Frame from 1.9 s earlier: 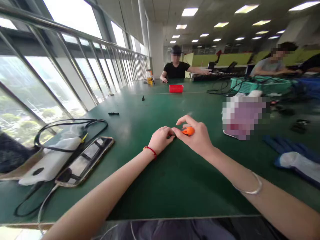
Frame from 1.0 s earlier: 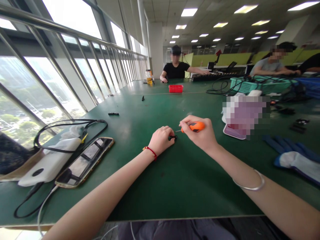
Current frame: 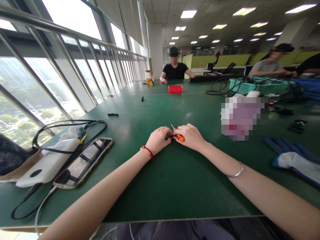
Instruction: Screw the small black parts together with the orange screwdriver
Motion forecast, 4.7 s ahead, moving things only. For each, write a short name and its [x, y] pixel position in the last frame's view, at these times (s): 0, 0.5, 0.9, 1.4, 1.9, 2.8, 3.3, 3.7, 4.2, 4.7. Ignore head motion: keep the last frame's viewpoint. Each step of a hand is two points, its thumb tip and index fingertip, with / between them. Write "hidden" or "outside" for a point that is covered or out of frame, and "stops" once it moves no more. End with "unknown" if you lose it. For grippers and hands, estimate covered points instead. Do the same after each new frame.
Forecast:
orange and black screwdriver: [178, 135] [179, 134] [178, 133] [180, 132] [180, 132] [193, 124] [192, 124] [190, 127] stops
right hand: [175, 137]/[175, 137] [176, 136]/[174, 136] [176, 136]/[174, 136] [177, 136]/[175, 136] [177, 135]/[175, 135] [189, 118]/[195, 125] [186, 119]/[192, 124] [183, 120]/[187, 120] [187, 118]/[190, 121] [189, 118]/[188, 117]

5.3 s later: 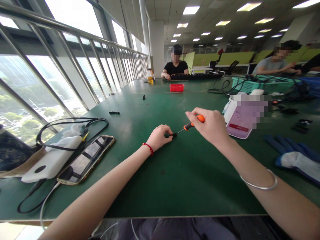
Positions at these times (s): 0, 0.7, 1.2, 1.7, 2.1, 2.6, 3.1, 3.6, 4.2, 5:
right hand: [189, 115]/[192, 120] [189, 115]/[192, 119] [188, 119]/[190, 110] [189, 114]/[191, 119] [188, 115]/[190, 119] [187, 121]/[188, 111] [184, 119]/[188, 115] [183, 120]/[186, 118] [184, 123]/[187, 110] [186, 121]/[187, 111]

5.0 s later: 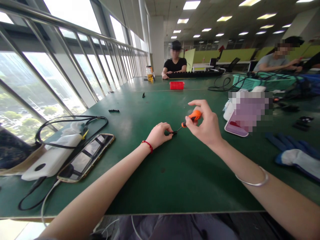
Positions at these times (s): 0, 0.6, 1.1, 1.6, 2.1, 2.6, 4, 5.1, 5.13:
right hand: [186, 118]/[188, 108] [185, 117]/[189, 111] [186, 117]/[187, 112] [186, 119]/[191, 102] [185, 117]/[189, 110] [185, 118]/[186, 115] [185, 121]/[190, 105] [185, 117]/[187, 117] [185, 118]/[187, 114]

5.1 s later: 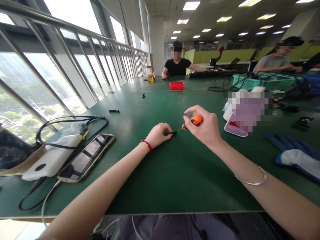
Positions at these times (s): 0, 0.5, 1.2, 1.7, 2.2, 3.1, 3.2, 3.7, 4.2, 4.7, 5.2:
orange and black screwdriver: [190, 123] [189, 123] [188, 127] [186, 128] [187, 127] [187, 127] [184, 124] [183, 121] [182, 124] [188, 129] [186, 129]
right hand: [185, 118]/[187, 114] [184, 120]/[184, 112] [183, 123]/[185, 129] [179, 124]/[183, 116] [180, 123]/[183, 120] [180, 124]/[181, 119] [181, 126]/[181, 113] [181, 126]/[182, 110] [180, 126]/[183, 110] [180, 126]/[182, 117] [178, 126]/[181, 121]

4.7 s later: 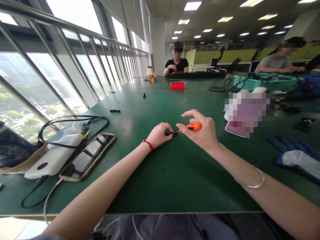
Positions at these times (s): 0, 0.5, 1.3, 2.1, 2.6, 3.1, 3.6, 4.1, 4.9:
orange and black screwdriver: [189, 129] [187, 129] [187, 133] [181, 130] [182, 130] [182, 128] [181, 129] [195, 118] [193, 121]
small black plastic part: [171, 133] [171, 133] [171, 133] [173, 132] [172, 132] [173, 131] [173, 132] [176, 133] [127, 122]
left hand: [171, 135]/[171, 135] [171, 135]/[171, 135] [171, 135]/[171, 135] [172, 135]/[172, 134] [172, 135]/[173, 134] [171, 132]/[171, 131] [173, 134]/[173, 133] [176, 136]/[175, 136] [129, 124]/[126, 123]
right hand: [181, 126]/[183, 117] [179, 126]/[181, 121] [179, 130]/[181, 134] [179, 133]/[177, 132] [179, 134]/[178, 133] [178, 133]/[178, 129] [178, 133]/[177, 132] [191, 121]/[190, 121] [190, 124]/[189, 124]

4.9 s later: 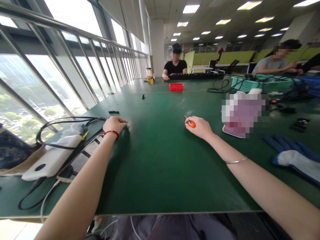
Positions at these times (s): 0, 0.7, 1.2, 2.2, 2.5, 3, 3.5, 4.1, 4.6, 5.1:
orange and black screwdriver: [190, 122] [190, 122] [189, 122] [189, 122] [189, 122] [199, 119] [190, 126] [190, 127] [189, 122] [190, 122]
small black plastic part: [125, 123] [123, 126] [123, 126] [123, 125] [130, 125] [168, 133] stops
left hand: [127, 125]/[124, 124] [123, 125]/[120, 124] [123, 126]/[120, 124] [123, 126]/[121, 124] [130, 125]/[129, 124] [169, 135]/[171, 134] stops
right hand: [187, 125]/[186, 125] [187, 126]/[186, 125] [186, 126]/[186, 125] [186, 127]/[185, 126] [186, 125]/[185, 125] [198, 109]/[198, 118] [188, 119]/[192, 127] [188, 120]/[191, 127] [186, 117]/[190, 116] [187, 114]/[190, 121]

